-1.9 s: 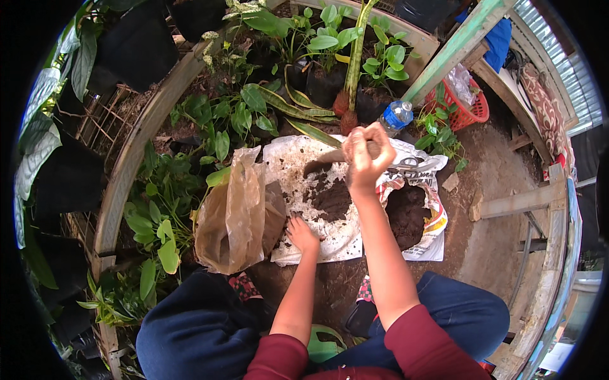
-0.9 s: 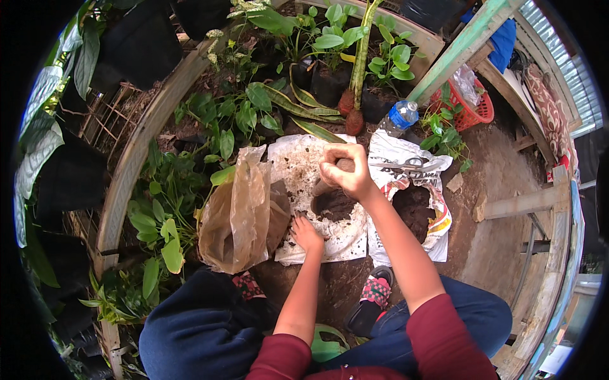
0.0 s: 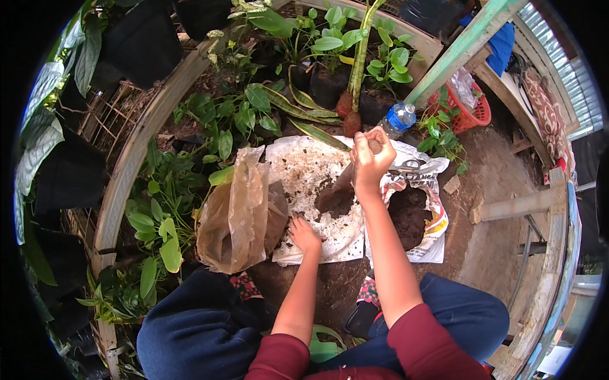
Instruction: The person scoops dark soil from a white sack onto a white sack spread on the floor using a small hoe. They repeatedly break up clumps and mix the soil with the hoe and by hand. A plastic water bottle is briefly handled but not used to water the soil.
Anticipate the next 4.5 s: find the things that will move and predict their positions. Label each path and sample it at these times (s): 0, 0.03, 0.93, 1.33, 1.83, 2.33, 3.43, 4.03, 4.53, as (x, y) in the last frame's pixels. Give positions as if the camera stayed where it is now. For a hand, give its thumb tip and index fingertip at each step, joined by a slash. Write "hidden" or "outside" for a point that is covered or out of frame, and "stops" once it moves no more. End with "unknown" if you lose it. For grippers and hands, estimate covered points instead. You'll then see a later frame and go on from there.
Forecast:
small wooden-handled hoe: (349, 174) (350, 173) (359, 166) (352, 167) (354, 164) (364, 174) (381, 178) (449, 191) (451, 220)
left hand: (323, 239)/(299, 218) (323, 238)/(299, 218) (363, 169)/(352, 153) (360, 166)/(356, 156) (363, 169)/(359, 161) (376, 173)/(369, 163) (364, 193)/(359, 174) (387, 217)/(382, 206) (380, 208)/(365, 207)
right hand: (357, 133)/(362, 145) (357, 134)/(362, 144) (365, 154)/(361, 150) (355, 157)/(350, 156) (360, 152)/(356, 151) (364, 163)/(361, 162) (422, 175)/(420, 171) (454, 200)/(459, 196) (453, 223)/(453, 222)

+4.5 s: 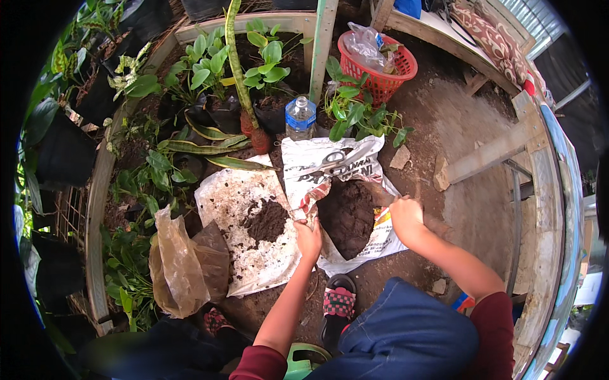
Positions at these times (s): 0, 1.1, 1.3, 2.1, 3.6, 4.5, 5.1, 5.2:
small wooden-handled hoe: (400, 206) (376, 227) (379, 227) (390, 209) (288, 208) (291, 211) (276, 211) (274, 208)
left hand: (316, 218)/(302, 222) (320, 218)/(314, 211) (323, 220)/(316, 213) (311, 212)/(310, 212) (261, 246)/(257, 248) (208, 228)/(199, 222) (239, 245)/(231, 236) (251, 251)/(235, 240)
right hand: (402, 209)/(403, 208) (383, 232)/(384, 231) (386, 233)/(389, 228) (399, 217)/(399, 211) (310, 214)/(295, 202) (306, 216)/(301, 205) (290, 216)/(283, 211) (286, 215)/(280, 209)

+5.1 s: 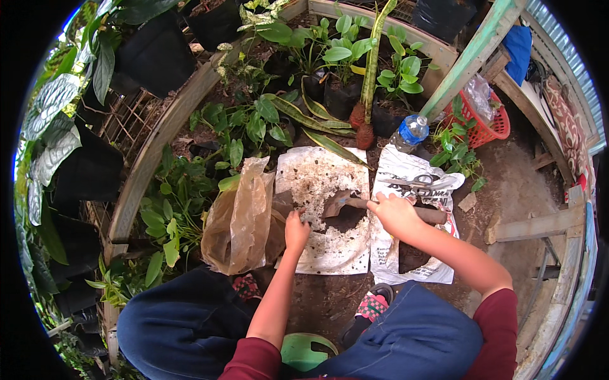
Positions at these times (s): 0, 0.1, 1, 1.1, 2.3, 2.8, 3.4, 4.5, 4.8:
small wooden-handled hoe: (372, 205) (374, 202) (376, 203) (377, 200) (386, 211) (367, 196) (375, 197) (412, 219) (410, 221)
left hand: (306, 221)/(302, 210) (314, 232)/(303, 216) (327, 245)/(311, 223) (324, 247)/(308, 225) (324, 246)/(310, 220) (322, 249)/(307, 222) (324, 249)/(308, 222) (358, 256)/(364, 240) (357, 258)/(365, 240)
right hand: (384, 214)/(379, 208) (383, 213)/(378, 205) (382, 212)/(380, 208) (384, 209)/(381, 206) (392, 220)/(391, 217) (371, 205)/(369, 201) (386, 204)/(384, 200) (424, 227)/(420, 220) (420, 230)/(418, 222)

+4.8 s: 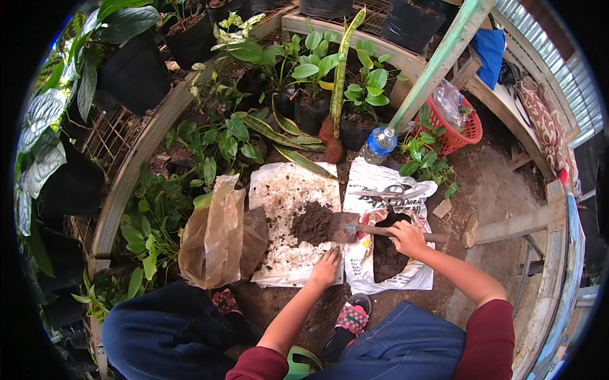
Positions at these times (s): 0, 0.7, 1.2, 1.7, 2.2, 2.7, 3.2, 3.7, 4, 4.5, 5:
small wooden-handled hoe: (382, 231) (359, 227) (314, 212) (336, 218) (326, 203) (318, 191) (319, 190) (307, 196) (297, 202) (315, 213) (290, 195)
left hand: (332, 270)/(339, 253) (332, 272)/(337, 257) (340, 262)/(340, 250) (296, 248)/(293, 240) (303, 254)/(296, 242) (301, 270)/(283, 241) (307, 267)/(289, 237) (301, 270)/(283, 241) stops
right hand: (393, 240)/(389, 232) (360, 233)/(358, 227) (308, 220)/(309, 219) (355, 215)/(350, 206) (340, 155)/(342, 166) (345, 149)/(346, 165) (329, 155)/(328, 167) (320, 165)/(317, 180) (316, 167)/(313, 183) (325, 176)/(329, 184) (305, 166)/(304, 176)

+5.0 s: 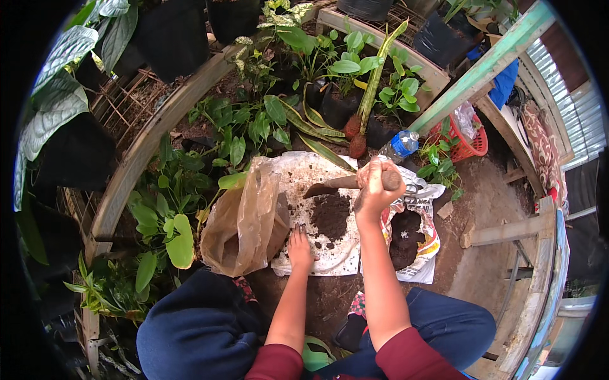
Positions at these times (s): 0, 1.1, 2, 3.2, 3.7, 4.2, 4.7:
small wooden-handled hoe: (346, 182) (355, 211) (344, 200) (350, 179) (371, 175) (389, 192) (398, 216)
left hand: (318, 258)/(303, 229) (321, 258)/(302, 228) (319, 260)/(298, 229) (319, 260)/(297, 228) (320, 258)/(298, 227) (340, 231)/(315, 215) (359, 229)/(353, 212)
right hand: (364, 157)/(361, 166) (381, 172)/(382, 183) (361, 167)/(363, 176) (374, 167)/(377, 176) (403, 155)/(401, 153) (406, 197)/(404, 189) (411, 226)/(414, 218)

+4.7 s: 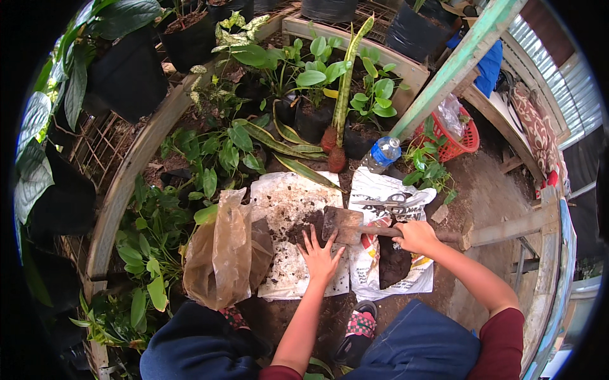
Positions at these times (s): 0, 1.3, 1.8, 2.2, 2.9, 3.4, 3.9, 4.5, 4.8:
small wooden-handled hoe: (382, 231) (379, 232) (381, 241) (381, 238) (382, 237) (378, 238) (366, 206) (304, 188) (305, 178)
left hand: (342, 248)/(334, 231) (321, 225)/(309, 215) (333, 241)/(328, 225) (334, 235)/(329, 219) (336, 245)/(327, 226) (325, 241)/(315, 225) (313, 239)/(308, 229) (323, 194)/(294, 177) (320, 163)/(314, 163)
right hand: (396, 241)/(399, 231) (395, 243)/(395, 231) (396, 251)/(397, 242) (397, 247)/(397, 237) (400, 250)/(399, 240) (398, 253)/(395, 241) (389, 216)/(385, 205) (318, 186)/(314, 172) (360, 178)/(371, 165)

